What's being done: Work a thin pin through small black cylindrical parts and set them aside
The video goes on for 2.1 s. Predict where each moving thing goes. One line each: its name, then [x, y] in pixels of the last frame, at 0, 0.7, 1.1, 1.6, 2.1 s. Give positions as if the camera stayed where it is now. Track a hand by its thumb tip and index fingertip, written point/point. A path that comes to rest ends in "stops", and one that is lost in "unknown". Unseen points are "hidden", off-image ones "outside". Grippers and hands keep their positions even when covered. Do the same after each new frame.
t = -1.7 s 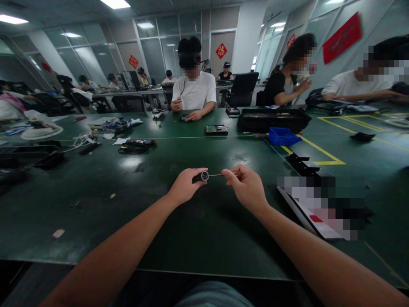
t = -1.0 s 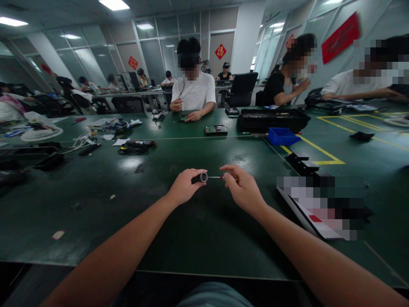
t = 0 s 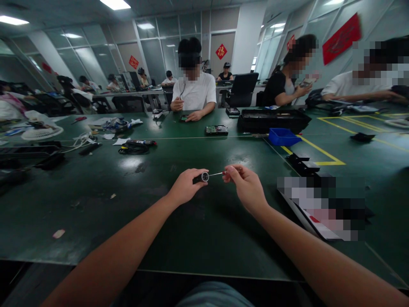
black cylindrical part with silver rim: [202, 177] [202, 179] [203, 181] [193, 166] [199, 179]
left hand: [206, 183]/[209, 171] [206, 184]/[210, 173] [206, 186]/[211, 176] [198, 170]/[199, 160] [205, 183]/[207, 179]

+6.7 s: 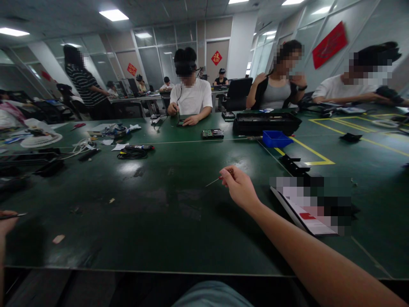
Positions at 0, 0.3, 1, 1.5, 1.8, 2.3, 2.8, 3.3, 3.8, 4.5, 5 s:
black cylindrical part with silver rim: hidden hidden [183, 174] [199, 179] [200, 182] [201, 182] [202, 184] [200, 181] stops
right hand: [222, 170]/[220, 176] [221, 171]/[220, 177] [220, 173]/[219, 173] [219, 172]/[223, 182] [230, 165]/[226, 169] [226, 169]/[223, 169] [218, 174]/[228, 183] [220, 181]/[215, 176] [220, 178]/[214, 168] [219, 176]/[213, 178] [219, 176]/[216, 167]

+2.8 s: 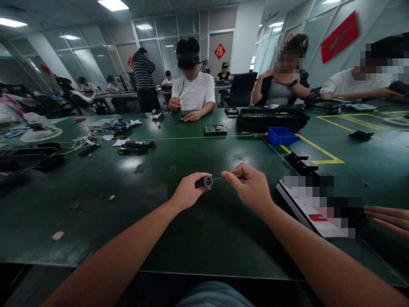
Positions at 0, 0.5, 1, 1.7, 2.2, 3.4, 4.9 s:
right hand: [223, 172]/[233, 181] [225, 179]/[219, 174] [226, 176]/[218, 165] [224, 174]/[218, 176] [224, 174]/[221, 165] [228, 174]/[222, 167] [230, 167]/[225, 169]

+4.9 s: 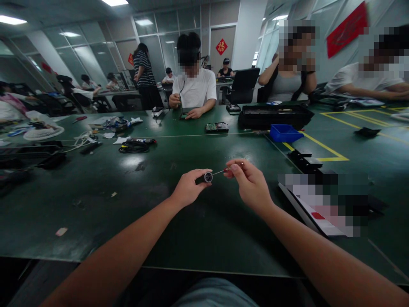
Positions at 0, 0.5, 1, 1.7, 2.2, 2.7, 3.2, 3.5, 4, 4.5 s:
right hand: [231, 164]/[226, 166] [238, 158]/[234, 162] [230, 164]/[227, 166] [229, 162]/[229, 168] [227, 167]/[229, 172] [229, 167]/[224, 168] [230, 166]/[229, 165] [238, 158]/[231, 163] [236, 160]/[231, 163] [229, 164]/[228, 167]

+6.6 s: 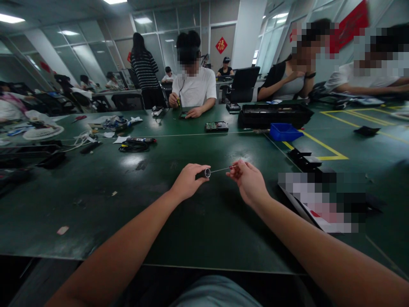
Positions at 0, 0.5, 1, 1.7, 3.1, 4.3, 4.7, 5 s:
black cylindrical part with silver rim: [204, 173] [203, 172] [203, 174] [201, 172] [202, 175] [206, 174] [172, 163] [128, 160]
left hand: [207, 179]/[211, 168] [207, 178]/[210, 167] [207, 179]/[210, 168] [204, 177]/[207, 166] [205, 181]/[209, 170] [212, 181]/[210, 178] [179, 157]/[179, 159] [130, 152]/[134, 151]
right hand: [238, 157]/[235, 164] [232, 160]/[229, 163] [229, 166]/[224, 165] [237, 158]/[233, 163] [227, 165]/[224, 167] stops

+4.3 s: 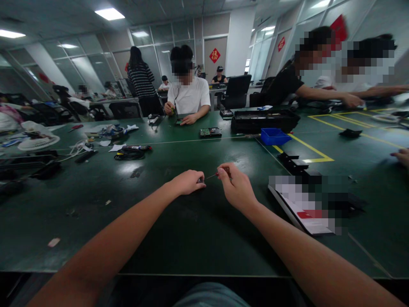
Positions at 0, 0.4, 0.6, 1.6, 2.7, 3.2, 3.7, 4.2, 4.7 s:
thin pin tool with red handle: [217, 175] [215, 177] [214, 177] [213, 179] [212, 181] [214, 181] [218, 189] [218, 172] [215, 177]
black cylindrical part with silver rim: [199, 180] [166, 170] [123, 168] hidden hidden hidden hidden hidden hidden
black cylindrical part with silver rim: hidden hidden hidden hidden hidden [176, 168] [201, 181] stops
left hand: [206, 187]/[204, 184] [173, 164]/[173, 165] [125, 160]/[129, 159] unknown
right hand: [220, 169]/[217, 172] [218, 171]/[215, 174] [218, 171]/[215, 174] [217, 172]/[214, 175] [215, 174]/[213, 178] [216, 173]/[213, 172] [215, 172]/[219, 179] [227, 166]/[223, 166] [218, 173]/[227, 180]

